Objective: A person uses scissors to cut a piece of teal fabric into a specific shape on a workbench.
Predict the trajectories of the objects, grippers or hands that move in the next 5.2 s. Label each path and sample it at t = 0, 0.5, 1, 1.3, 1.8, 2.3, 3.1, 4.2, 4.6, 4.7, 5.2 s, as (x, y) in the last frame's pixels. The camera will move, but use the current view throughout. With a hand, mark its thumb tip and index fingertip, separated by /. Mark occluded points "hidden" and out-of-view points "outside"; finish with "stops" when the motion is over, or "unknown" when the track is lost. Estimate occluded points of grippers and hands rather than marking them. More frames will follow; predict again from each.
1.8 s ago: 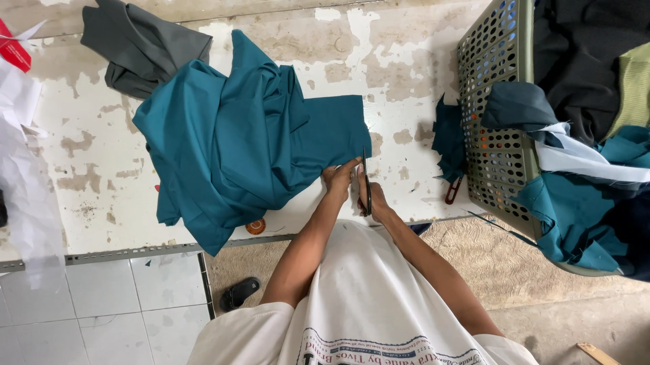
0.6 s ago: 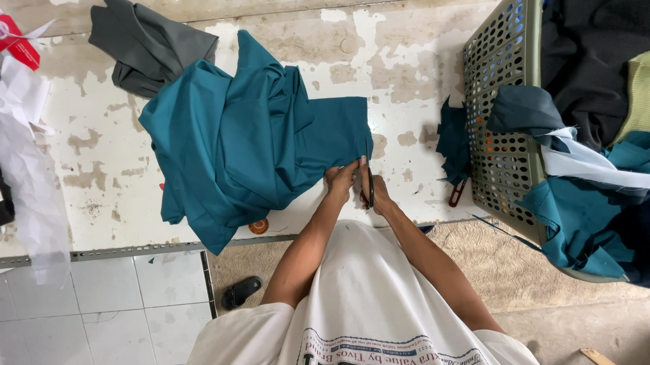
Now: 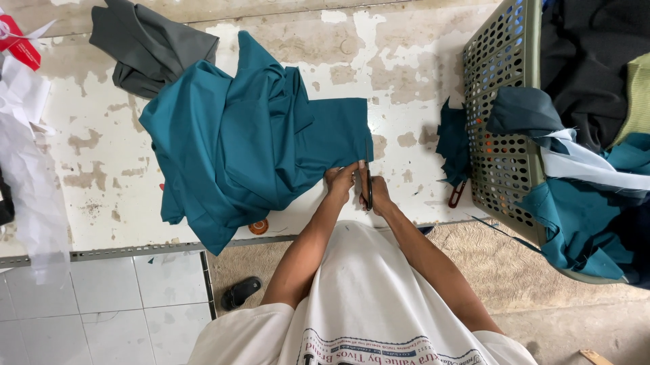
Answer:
black-handled scissors: (369, 181) (369, 180) (370, 173) (370, 171) (370, 172) (369, 173) (370, 165) (371, 165) (371, 162) stops
right hand: (357, 161)/(359, 191) (360, 158)/(357, 190) (362, 149)/(359, 184) (362, 146)/(359, 181) (360, 148)/(359, 182) (357, 150)/(357, 182) (360, 139)/(358, 174) (361, 141)/(359, 174) (360, 138)/(358, 173) stops

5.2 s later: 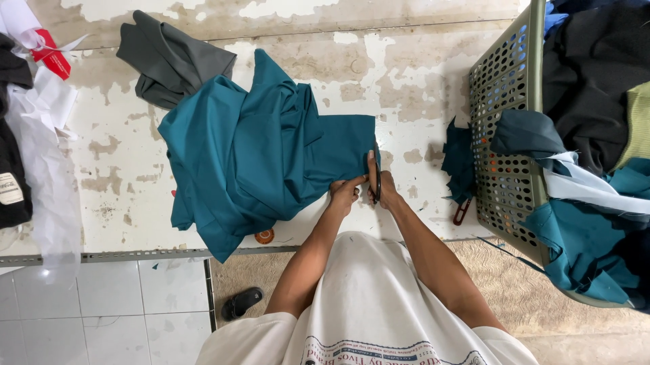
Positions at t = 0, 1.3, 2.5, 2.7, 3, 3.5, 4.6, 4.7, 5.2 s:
black-handled scissors: (378, 174) (379, 171) (404, 174) (395, 173) (400, 174) (408, 178) (396, 167) (396, 166) (397, 177)
small pointed teal fabric scrap: hidden hidden (380, 160) (379, 159) (389, 160) (414, 161) (411, 169) stops
left hand: (368, 176)/(358, 181) (368, 177)/(356, 181) (362, 176)/(356, 154) (366, 179)/(354, 154) (367, 180)/(354, 154) (361, 177)/(359, 167) (363, 190)/(358, 175) (363, 190)/(358, 174) (370, 184)/(365, 169)
right hand: (369, 151)/(365, 184) (371, 148)/(367, 182) (397, 177)/(404, 187) (389, 176)/(397, 185) (398, 177)/(405, 187) (399, 174)/(408, 188) (376, 170)/(387, 174) (377, 170)/(388, 174) (387, 169)/(392, 184)

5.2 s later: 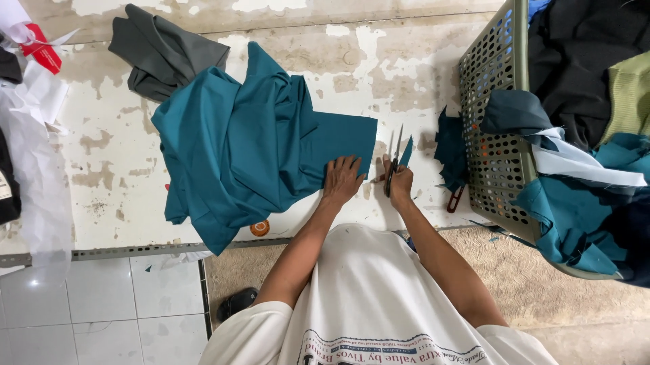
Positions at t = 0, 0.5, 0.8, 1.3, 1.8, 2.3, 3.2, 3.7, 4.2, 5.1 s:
black-handled scissors: (392, 165) (380, 190) (385, 186) (382, 180) (380, 178) (380, 176) (402, 170) (421, 164) stops
left hand: (365, 174)/(360, 159) (364, 166)/(358, 165) (358, 159)/(357, 160) (365, 160)/(364, 162) (367, 165)/(366, 166) (368, 166)/(367, 167) (345, 155)/(345, 158) (290, 153)/(297, 161) (353, 188)/(352, 189) (295, 152)/(286, 126)
right hand: (382, 157)/(387, 172) (370, 181)/(375, 201) (374, 179)/(385, 196) (367, 178)/(386, 185) (370, 178)/(386, 184) (373, 178)/(387, 184) (399, 176)/(410, 180) (414, 174)/(422, 173) (361, 159)/(362, 145) (321, 125)/(324, 120)

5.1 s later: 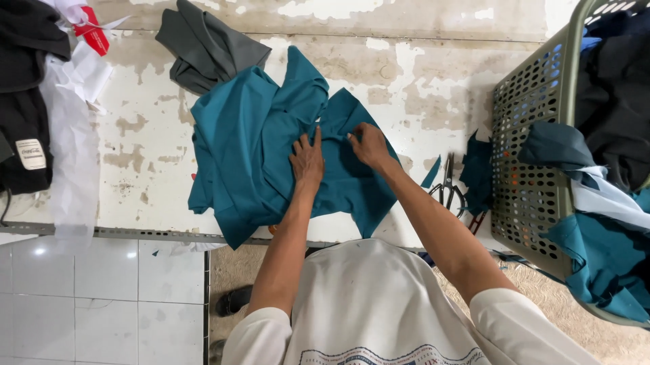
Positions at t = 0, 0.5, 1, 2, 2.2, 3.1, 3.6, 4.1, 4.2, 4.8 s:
large teal fabric: (286, 149) (289, 148) (289, 148) (285, 150) (286, 151) (282, 152) (266, 145) (265, 161) (267, 161) (267, 168)
left hand: (322, 159)/(317, 132) (327, 163)/(319, 139) (332, 162)/(320, 134) (321, 138)/(313, 119) (315, 123)/(298, 101) (260, 103)/(266, 104) (222, 93)/(222, 102) (203, 151)/(207, 149) (208, 159)/(215, 152) (255, 151)/(254, 178)
right hand: (351, 136)/(354, 131) (333, 133)/(338, 125) (326, 117)/(332, 107) (375, 189)/(374, 191) (392, 224)/(390, 223) (334, 185)/(352, 145) (352, 101)/(352, 102) (328, 224)/(335, 215) (326, 200)/(332, 190) (337, 142)/(324, 125)

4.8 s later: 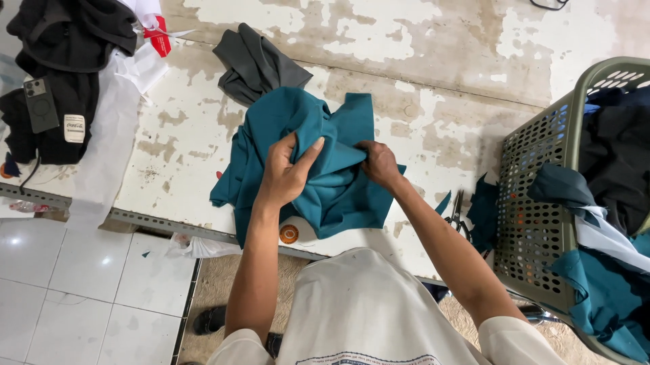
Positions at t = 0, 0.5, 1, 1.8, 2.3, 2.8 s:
large teal fabric: (308, 165) (329, 150) (335, 145) (347, 128) (342, 130) (356, 118)
left hand: (322, 133)/(315, 158) (338, 144)/(311, 133) (340, 97)/(358, 90) (395, 42)/(399, 55) (386, 50)/(358, 69) (385, 41)/(365, 13)
right hand: (366, 160)/(357, 143) (433, 70)/(421, 66) (447, 69)/(456, 57) (425, 144)/(428, 130) (419, 146)/(421, 139) (456, 123)/(461, 154)

